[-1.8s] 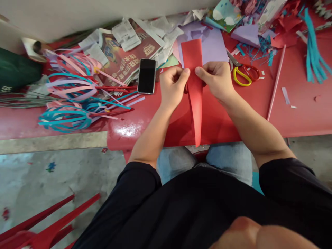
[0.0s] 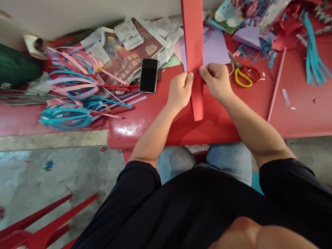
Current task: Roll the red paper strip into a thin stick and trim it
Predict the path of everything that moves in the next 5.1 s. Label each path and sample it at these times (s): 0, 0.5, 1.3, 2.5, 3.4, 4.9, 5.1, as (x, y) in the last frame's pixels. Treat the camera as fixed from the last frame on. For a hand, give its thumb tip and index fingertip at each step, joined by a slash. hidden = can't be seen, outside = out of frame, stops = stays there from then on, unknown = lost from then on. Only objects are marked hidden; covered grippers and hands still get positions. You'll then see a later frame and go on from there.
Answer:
red paper strip: (195, 55) (189, 52) (177, 46) (157, 41) (156, 55) (188, 103) (194, 112)
left hand: (200, 72)/(185, 87) (191, 71)/(183, 84) (180, 58)/(175, 78) (157, 56)/(163, 73) (164, 53)/(174, 59) (191, 66)/(186, 86) (209, 86)/(198, 97)
right hand: (197, 64)/(207, 80) (196, 70)/(207, 82) (188, 83)/(204, 88) (190, 95)/(198, 97) (187, 91)/(190, 93) (194, 64)/(197, 81) (195, 64)/(199, 82)

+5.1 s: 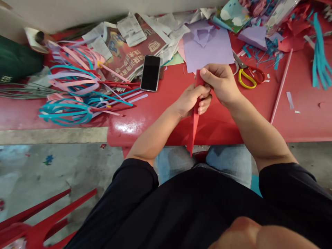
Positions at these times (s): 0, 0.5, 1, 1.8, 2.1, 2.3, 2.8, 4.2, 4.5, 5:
red paper strip: (196, 113) (199, 113) (197, 113) (199, 113) (199, 113) (198, 112) (200, 113) (232, 70) (227, 49) (246, 48)
left hand: (213, 87)/(201, 98) (210, 74)/(210, 94) (195, 69)/(208, 92) (196, 71)/(209, 92) (194, 71)/(210, 88) (195, 72)/(205, 94) (213, 84)/(213, 92) (220, 89)/(214, 104) (211, 79)/(210, 101) (221, 92)/(208, 103)
right hand: (199, 63)/(203, 82) (201, 62)/(205, 79) (201, 62)/(204, 76) (199, 62)/(201, 77) (199, 62)/(202, 77) (198, 61)/(202, 77) (204, 58)/(206, 73) (255, 22)/(242, 49) (212, 49)/(212, 73) (241, 30)/(232, 60)

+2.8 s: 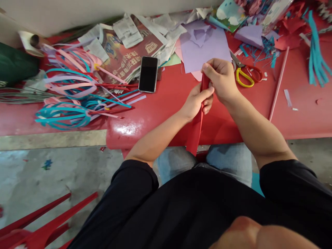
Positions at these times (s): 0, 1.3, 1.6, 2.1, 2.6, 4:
red paper strip: (199, 113) (230, 69) (224, 48) (243, 47) (225, 42) (236, 41)
left hand: (211, 84)/(211, 91) (218, 88)/(213, 103) (209, 79)/(208, 101) (220, 91)/(207, 103) (215, 85)/(207, 102) (199, 72)/(202, 75)
right hand: (201, 58)/(204, 73) (251, 21)/(239, 48) (209, 49)/(209, 72) (237, 29)/(229, 59) (214, 45)/(216, 71) (219, 44)/(217, 60)

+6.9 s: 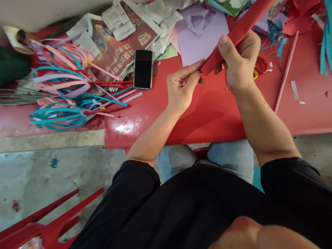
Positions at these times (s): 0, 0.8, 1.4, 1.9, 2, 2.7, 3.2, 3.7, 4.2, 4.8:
red paper strip: (236, 36) (235, 33) (236, 31) (240, 27) (240, 27) (232, 24) (226, 24) (228, 33) (219, 41) (206, 59)
left hand: (198, 71)/(202, 61) (203, 73)/(201, 58) (209, 77)/(205, 70) (206, 76)/(209, 78) (206, 75)/(209, 79) (208, 73)/(205, 81) (200, 74)/(202, 83) (200, 74)/(200, 83) (204, 73)/(197, 80) (199, 70)/(197, 83)
right hand: (219, 31)/(221, 52) (217, 32)/(218, 54) (221, 37)/(215, 60) (223, 48)/(212, 69) (225, 45)/(214, 67) (215, 53)/(208, 64) (207, 49)/(203, 65) (208, 45)/(208, 64) (203, 50)/(207, 66) (208, 48)/(207, 63)

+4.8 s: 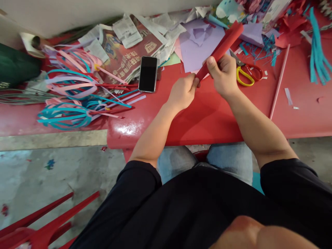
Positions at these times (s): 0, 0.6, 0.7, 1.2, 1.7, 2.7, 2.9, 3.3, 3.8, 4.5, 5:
red paper strip: (206, 67) (197, 77) (195, 78) (195, 80) (200, 77) (226, 61) (230, 58) (228, 41) (223, 43) (216, 41) (212, 55)
left hand: (200, 76)/(198, 88) (196, 80)/(197, 85) (195, 80)/(196, 86) (200, 78)/(197, 87) (197, 82)/(194, 90) (195, 89)/(192, 95) (190, 89)/(189, 95) (190, 83)/(190, 90) (195, 83)/(197, 87) stops
right hand: (209, 58)/(208, 71) (208, 58)/(209, 73) (207, 59)/(210, 74) (196, 71)/(201, 80) (207, 59)/(213, 67) (257, 30)/(255, 39) unknown

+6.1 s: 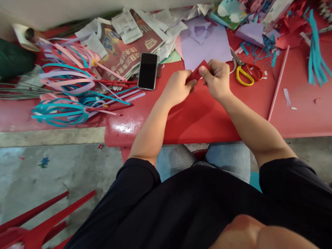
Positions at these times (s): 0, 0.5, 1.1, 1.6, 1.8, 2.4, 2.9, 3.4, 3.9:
red paper strip: (192, 77) (193, 77) (219, 58) (200, 76) (202, 79) (197, 87) (195, 91) (192, 98) (193, 97)
left hand: (193, 81)/(193, 87) (192, 84)/(191, 89) (184, 85)/(184, 91) (197, 80)/(200, 88) (202, 82)/(203, 90) (202, 86)/(203, 92) (201, 78)/(200, 80) (203, 83)/(206, 84) (202, 80)/(204, 83)
right hand: (197, 64)/(206, 79) (204, 55)/(215, 70) (255, 20)/(256, 45) (201, 58)/(208, 67) (197, 62)/(204, 71) (202, 65)/(207, 67) (205, 68)/(211, 68) (200, 71)/(207, 65) (202, 67)/(208, 68)

